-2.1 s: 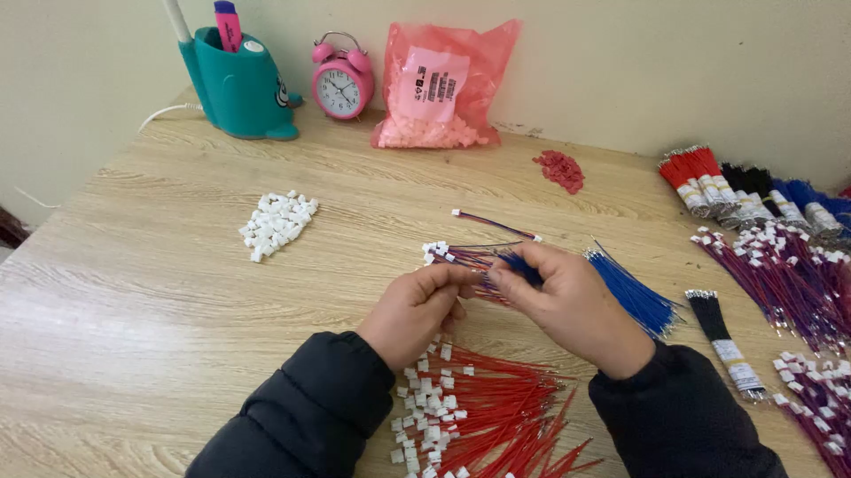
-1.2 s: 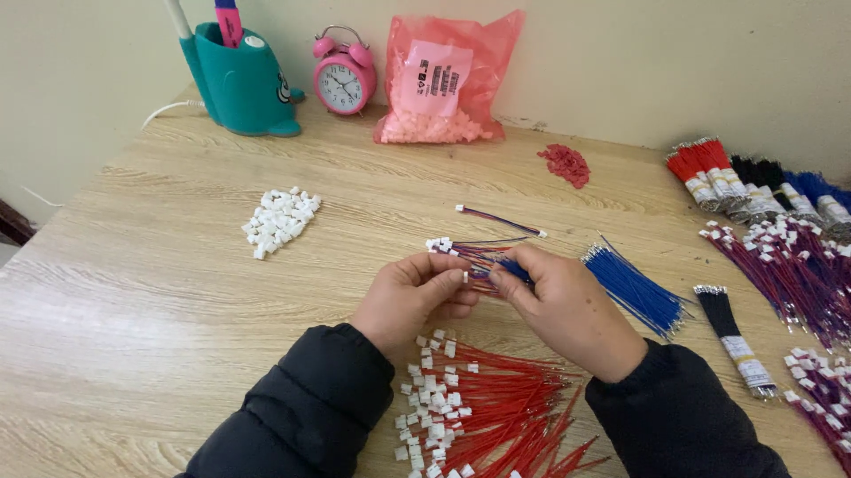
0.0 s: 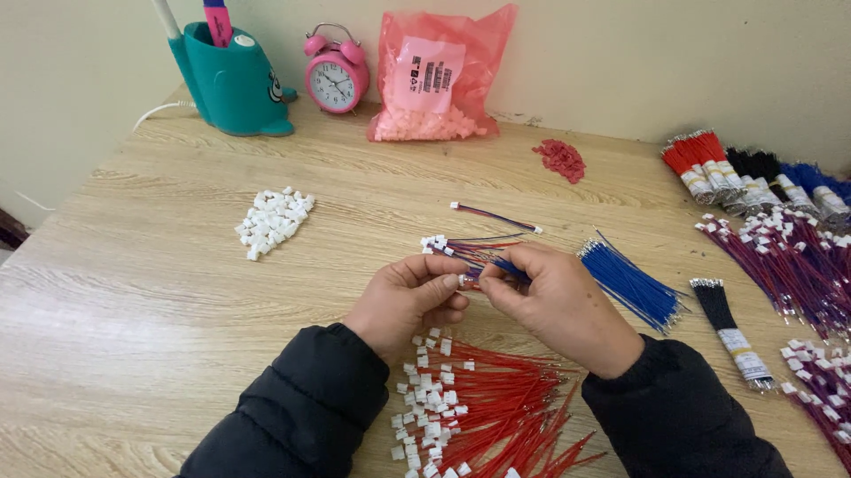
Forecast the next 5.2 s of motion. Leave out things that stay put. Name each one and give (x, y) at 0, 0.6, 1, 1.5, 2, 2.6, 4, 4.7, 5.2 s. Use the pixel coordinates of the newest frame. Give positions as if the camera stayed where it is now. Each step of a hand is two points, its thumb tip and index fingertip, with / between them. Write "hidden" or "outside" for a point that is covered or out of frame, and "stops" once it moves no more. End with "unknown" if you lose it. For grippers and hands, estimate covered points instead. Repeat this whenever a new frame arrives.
bunch of blue wires: (512, 271) (511, 271) (503, 275) (551, 224) (475, 326) (487, 278) (512, 272) (507, 273) (501, 276)
red wire with white connector: hidden hidden hidden hidden (456, 348) (477, 325) (472, 288) stops
left hand: (455, 280)/(464, 271) (456, 281)/(463, 271) (458, 281)/(460, 270) (442, 270)/(447, 260) (435, 272)/(443, 259) (454, 292)/(459, 293) (453, 278)/(455, 262) (455, 278)/(456, 260) (451, 283)/(449, 264)
right hand: (488, 284)/(490, 282) (485, 283)/(487, 281) (477, 286)/(481, 287) (533, 226)/(526, 230) (463, 348)/(473, 340) (487, 286)/(486, 301) (490, 278)/(486, 278) (483, 279)/(484, 285) (484, 279)/(490, 287)

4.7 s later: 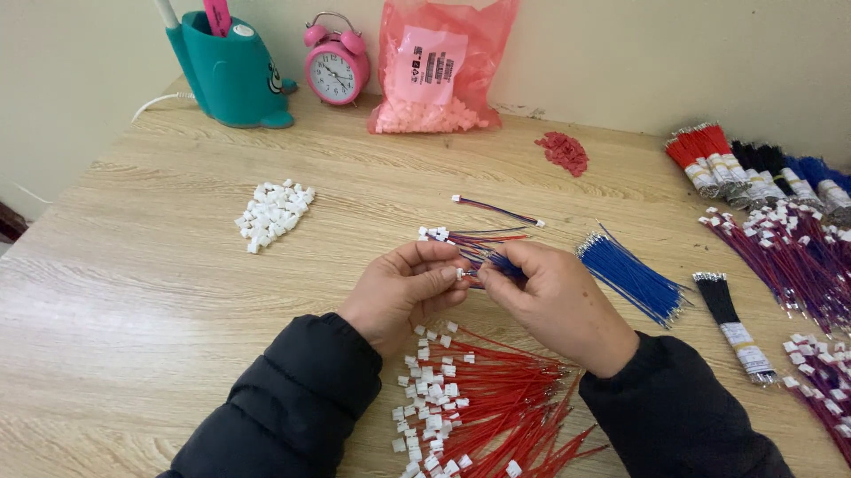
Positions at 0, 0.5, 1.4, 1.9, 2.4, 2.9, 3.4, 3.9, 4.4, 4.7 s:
bunch of blue wires: (508, 267) (502, 270) (539, 229) (486, 311) (503, 281) (489, 270) (498, 278) (501, 268) (511, 270) (511, 269)
red wire with white connector: hidden hidden hidden (466, 323) (468, 282) (471, 282) (470, 289) (476, 286) (469, 280) (468, 280)
left hand: (456, 273)/(456, 254) (452, 278)/(449, 259) (440, 265)/(437, 249) (453, 275)/(453, 252) (465, 292)/(466, 278) (463, 275)/(464, 267) (461, 277)/(460, 278) (461, 274)/(463, 273) (453, 274)/(464, 269) (452, 273)/(460, 269)
right hand: (484, 273)/(485, 279) (485, 274)/(491, 282) (526, 229)/(511, 233) (477, 331)/(488, 319) (483, 287)/(478, 281) (484, 273)/(478, 281) (475, 280)/(476, 291) (479, 269)/(476, 278) (483, 281)/(481, 277) (481, 281)/(478, 280)

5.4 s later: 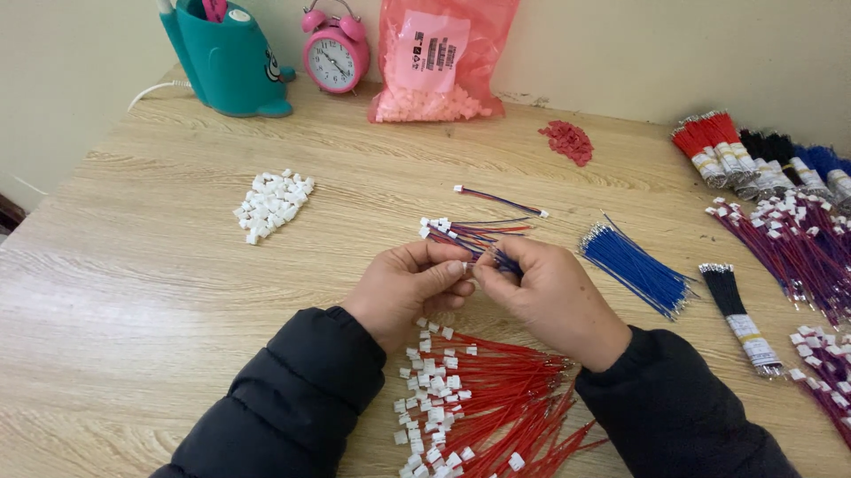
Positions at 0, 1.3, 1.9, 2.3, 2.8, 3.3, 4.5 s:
bunch of blue wires: (507, 263) (488, 307) (503, 284) (491, 269) (486, 276) (507, 267) (509, 263)
red wire with white connector: hidden (459, 315) (479, 296) (499, 309) (489, 305) (474, 274) (473, 274)
left hand: (460, 266)/(465, 258) (454, 256)/(465, 254) (475, 301)/(477, 287) (466, 281)/(468, 271) (469, 282)/(468, 276) (463, 268)/(467, 264) (460, 268)/(467, 259)
right hand: (475, 272)/(479, 280) (460, 323)/(472, 324) (479, 292)/(481, 296) (484, 275)/(479, 279) (471, 277)/(477, 279) (479, 271)/(479, 271) (481, 265)/(481, 267)

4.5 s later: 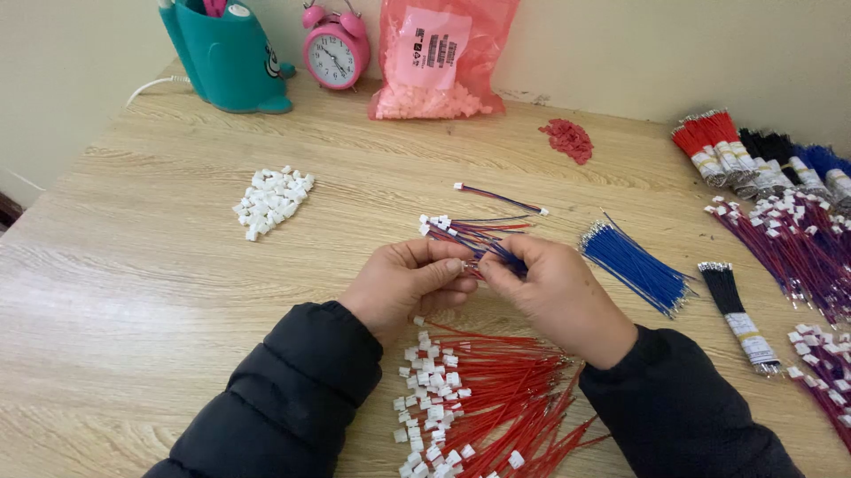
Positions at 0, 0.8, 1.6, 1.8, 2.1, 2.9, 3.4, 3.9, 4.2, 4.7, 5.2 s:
bunch of blue wires: (509, 260) (501, 259) (457, 309) (483, 281) (479, 261) (487, 267) (492, 267) (492, 270) (490, 271) stops
red wire with white connector: hidden hidden hidden (453, 288) (479, 298) (464, 287) (452, 274) stops
left hand: (460, 265)/(467, 255) (462, 264)/(469, 253) (431, 247)/(438, 234) (440, 277)/(445, 264) (438, 277)/(442, 271) (450, 274)/(453, 272) (437, 268)/(446, 270) (432, 265)/(445, 270) (431, 263)/(442, 269) (431, 263)/(442, 271) (439, 267)/(446, 273)
right hand: (482, 262)/(481, 264) (480, 258)/(482, 276) (454, 326)/(462, 318) (469, 298)/(471, 292) (484, 264)/(478, 279) (473, 270)/(468, 278) (467, 273)/(465, 272) (463, 278)/(465, 274) (463, 280)/(462, 276) stops

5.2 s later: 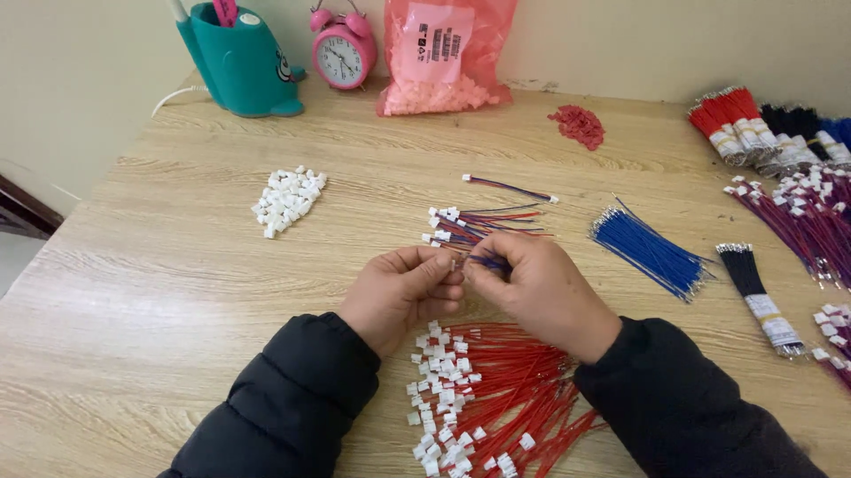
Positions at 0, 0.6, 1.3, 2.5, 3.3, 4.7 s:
bunch of blue wires: (492, 263) (496, 272) (501, 283) (511, 259) (505, 262) (491, 268)
red wire with white connector: hidden hidden (472, 290) (473, 272) (469, 273) (464, 269)
left hand: (447, 257)/(455, 264) (444, 246)/(445, 254) (463, 278)/(471, 267) (452, 272)/(463, 263) stops
right hand: (466, 270)/(471, 271) (490, 260)/(479, 264) (484, 298)/(487, 293) (490, 266)/(486, 271) (480, 271)/(482, 274) (472, 274)/(478, 279)

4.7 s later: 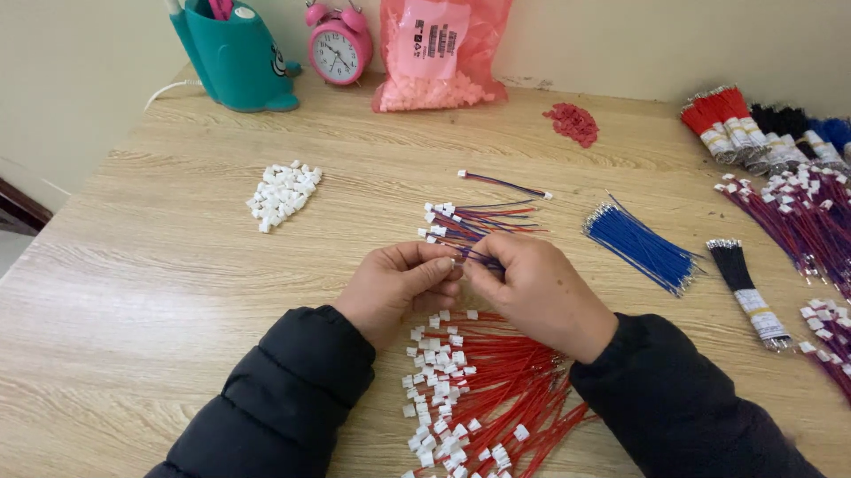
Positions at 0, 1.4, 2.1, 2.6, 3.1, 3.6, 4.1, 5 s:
bunch of blue wires: (487, 262) (497, 276) (507, 265) (505, 268) (494, 274) (477, 239) (479, 299) (477, 273)
red wire with white connector: hidden hidden hidden hidden hidden hidden (460, 314) (495, 304)
left hand: (452, 264)/(459, 258) (471, 289)/(471, 272) (453, 261)/(460, 261) (456, 264)/(463, 265) (460, 266)/(462, 267) (453, 254)/(455, 258) (449, 263)/(455, 248) (458, 296)/(468, 279)
right hand: (469, 268)/(475, 273) (478, 289)/(479, 287) (477, 266)/(473, 271) (481, 272)/(479, 282) (478, 275)/(482, 290) (496, 241)/(487, 242) (477, 320)/(488, 314) (489, 270)/(487, 281)

